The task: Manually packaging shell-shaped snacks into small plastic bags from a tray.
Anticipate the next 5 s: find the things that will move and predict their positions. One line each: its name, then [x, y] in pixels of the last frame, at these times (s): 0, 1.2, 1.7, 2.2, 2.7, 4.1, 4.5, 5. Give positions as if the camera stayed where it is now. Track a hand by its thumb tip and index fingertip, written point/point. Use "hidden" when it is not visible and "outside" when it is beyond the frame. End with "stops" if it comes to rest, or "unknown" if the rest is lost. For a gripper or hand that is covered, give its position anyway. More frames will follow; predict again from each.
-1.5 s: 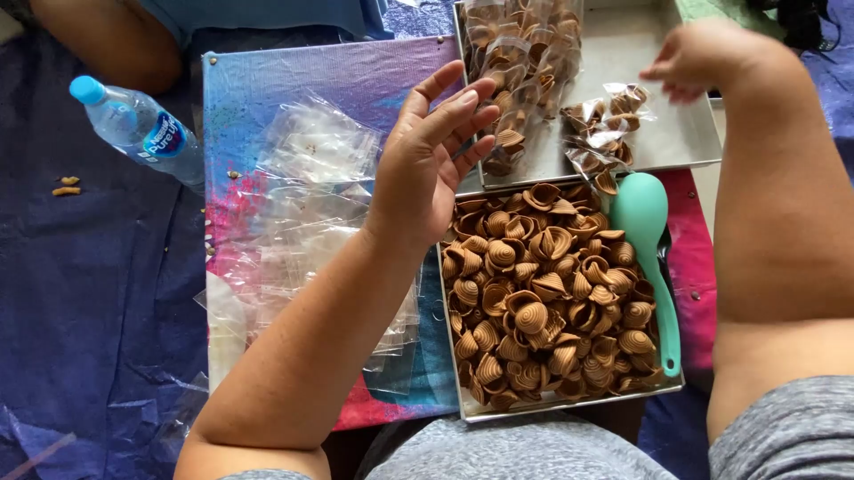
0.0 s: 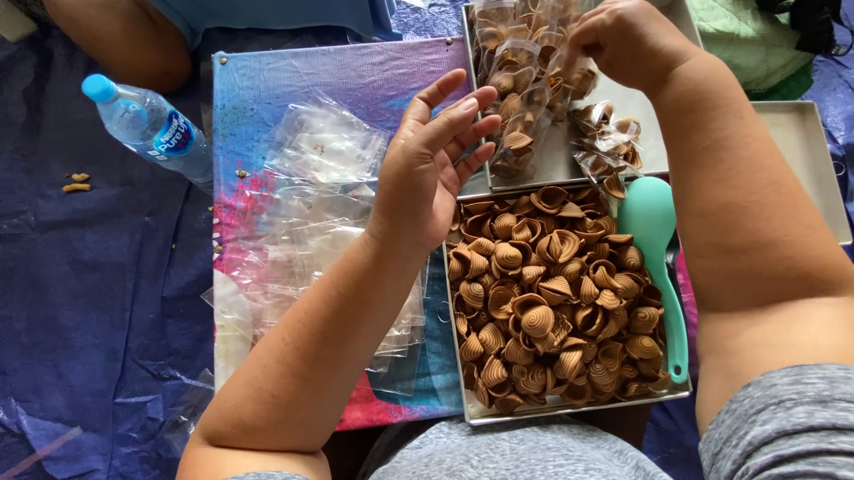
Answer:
small filled snack bag: [591, 121] [591, 121] [591, 121] [591, 121] [591, 121] [565, 116] [555, 115] [562, 117]
left hand: [466, 110]/[462, 80] [468, 112]/[462, 83] [466, 113]/[462, 83] [477, 119]/[472, 90] [481, 125]/[478, 94] [471, 124]/[466, 95] stops
right hand: [573, 44]/[563, 64] [568, 99]/[586, 62] [638, 144]/[623, 114] [651, 151]/[632, 129] [614, 112]/[574, 122] [589, 88]/[582, 100] [560, 95]/[568, 93] [661, 125]/[607, 125]

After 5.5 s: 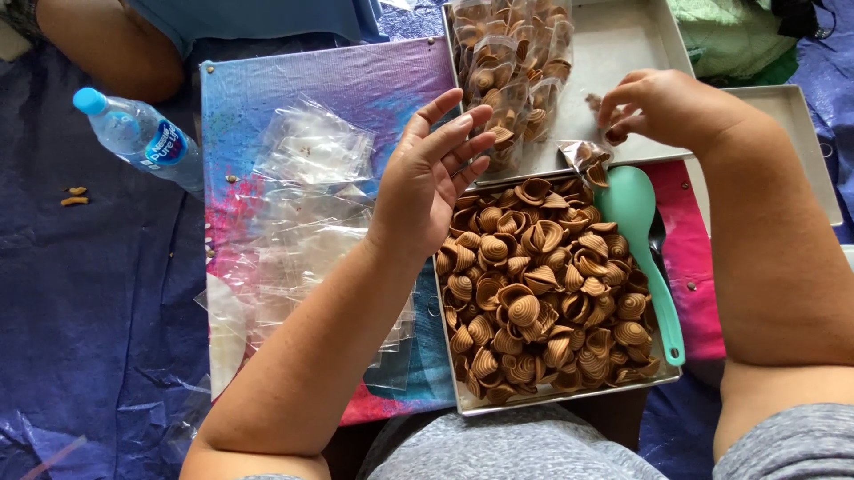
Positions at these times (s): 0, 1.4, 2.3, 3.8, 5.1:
small filled snack bag: [608, 117] [540, 170] [561, 127] [536, 147] [536, 147]
small filled snack bag: [587, 163] [587, 163] [587, 163] [585, 170] [565, 177]
left hand: [462, 123]/[458, 96] [549, 193]/[547, 162] [503, 139]/[495, 87] [523, 188]/[533, 179] [575, 210]/[579, 192]
right hand: [614, 135]/[600, 132] [632, 215]/[598, 206] [589, 107]/[583, 99] [611, 176]/[568, 184] [580, 155]/[578, 92]

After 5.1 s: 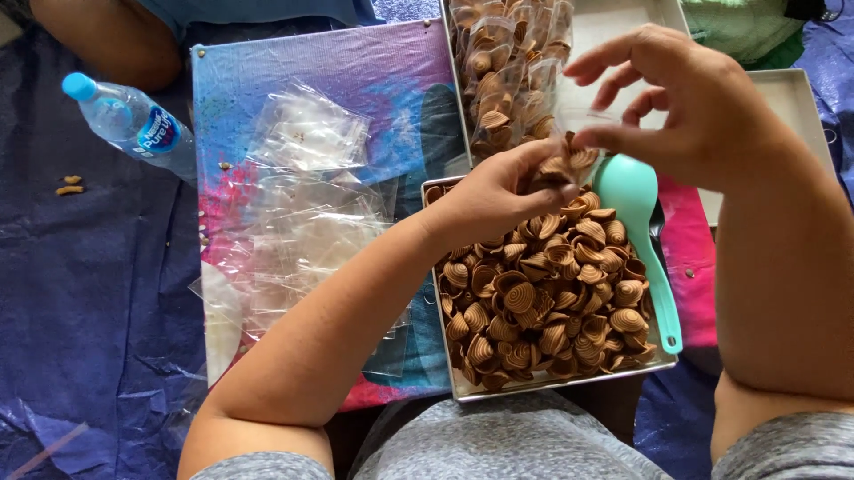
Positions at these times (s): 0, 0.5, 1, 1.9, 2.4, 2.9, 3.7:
small filled snack bag: [563, 163] [562, 140] [571, 130] [568, 55] [563, 64] [562, 76] [562, 76]
left hand: [573, 197]/[578, 179] [572, 182]/[574, 137] [568, 173]/[577, 120] [503, 142]/[493, 84] [506, 140]/[498, 84] [484, 122]/[484, 86] [235, 230]/[241, 204]
right hand: [579, 140]/[577, 73] [588, 166]/[591, 104] [590, 133]/[589, 124] [575, 47]/[584, 37] [567, 59]/[578, 34] [602, 47]/outside [668, 256]/[669, 243]

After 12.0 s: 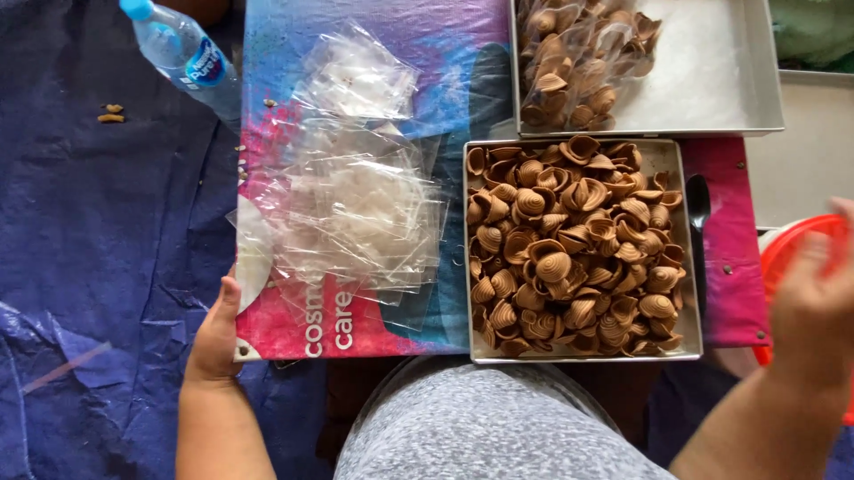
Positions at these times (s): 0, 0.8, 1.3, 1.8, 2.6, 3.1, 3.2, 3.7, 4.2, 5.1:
metal tray of bagged snacks: [645, 43] [645, 43] [643, 50] [594, 44] [580, 50] stops
empty clear plastic bag: hidden hidden hidden hidden hidden [370, 81] [372, 77] [540, 188] [573, 211] [591, 194]
left hand: [230, 278]/[254, 252] [226, 281]/[252, 258] [159, 247]/[166, 224] [252, 180]/[226, 140] [327, 59]/[313, 47] [369, 87]/[362, 81] [369, 67]/[360, 76] [521, 210]/[519, 218] [584, 233]/[569, 165] [560, 212]/[558, 197]

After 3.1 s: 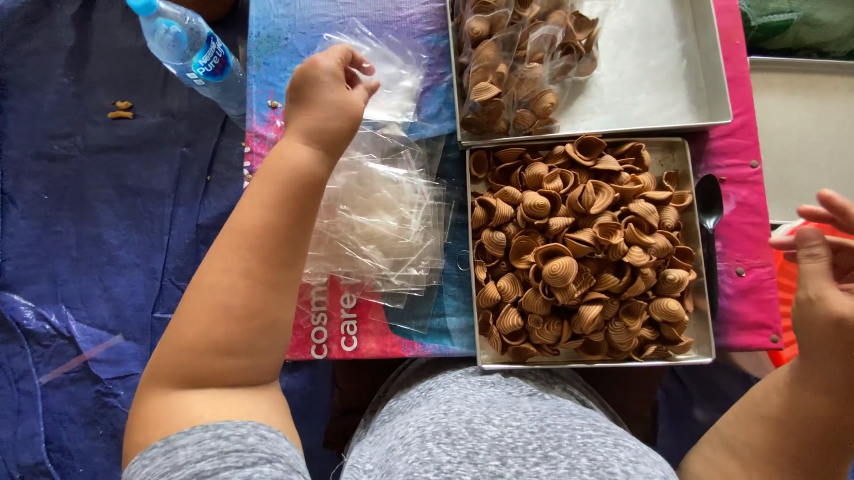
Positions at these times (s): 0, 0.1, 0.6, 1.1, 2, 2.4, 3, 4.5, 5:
black plastic spoon: [709, 221] [709, 221] [709, 221] [709, 221] [709, 221] [709, 221] [713, 219] [675, 220] [659, 215]
empty clear plastic bag: [378, 77] [379, 73] [552, 187] [585, 210] [604, 193] [587, 196] [561, 168] [537, 159] [539, 162]
left hand: [377, 83]/[370, 77] [376, 63]/[368, 72] [532, 210]/[529, 217] [597, 234]/[582, 163] [572, 212]/[570, 197] [585, 213]/[610, 181] [511, 169]/[532, 154] [489, 161]/[517, 149] [492, 164]/[517, 151]
right hand: [812, 223]/[819, 195] [823, 221]/[827, 192] [629, 264]/[689, 156] [617, 245]/[656, 135] [606, 219]/[621, 205] [611, 253]/[587, 228] [714, 243]/[725, 251] [697, 236]/[690, 227] [680, 233]/[676, 219]

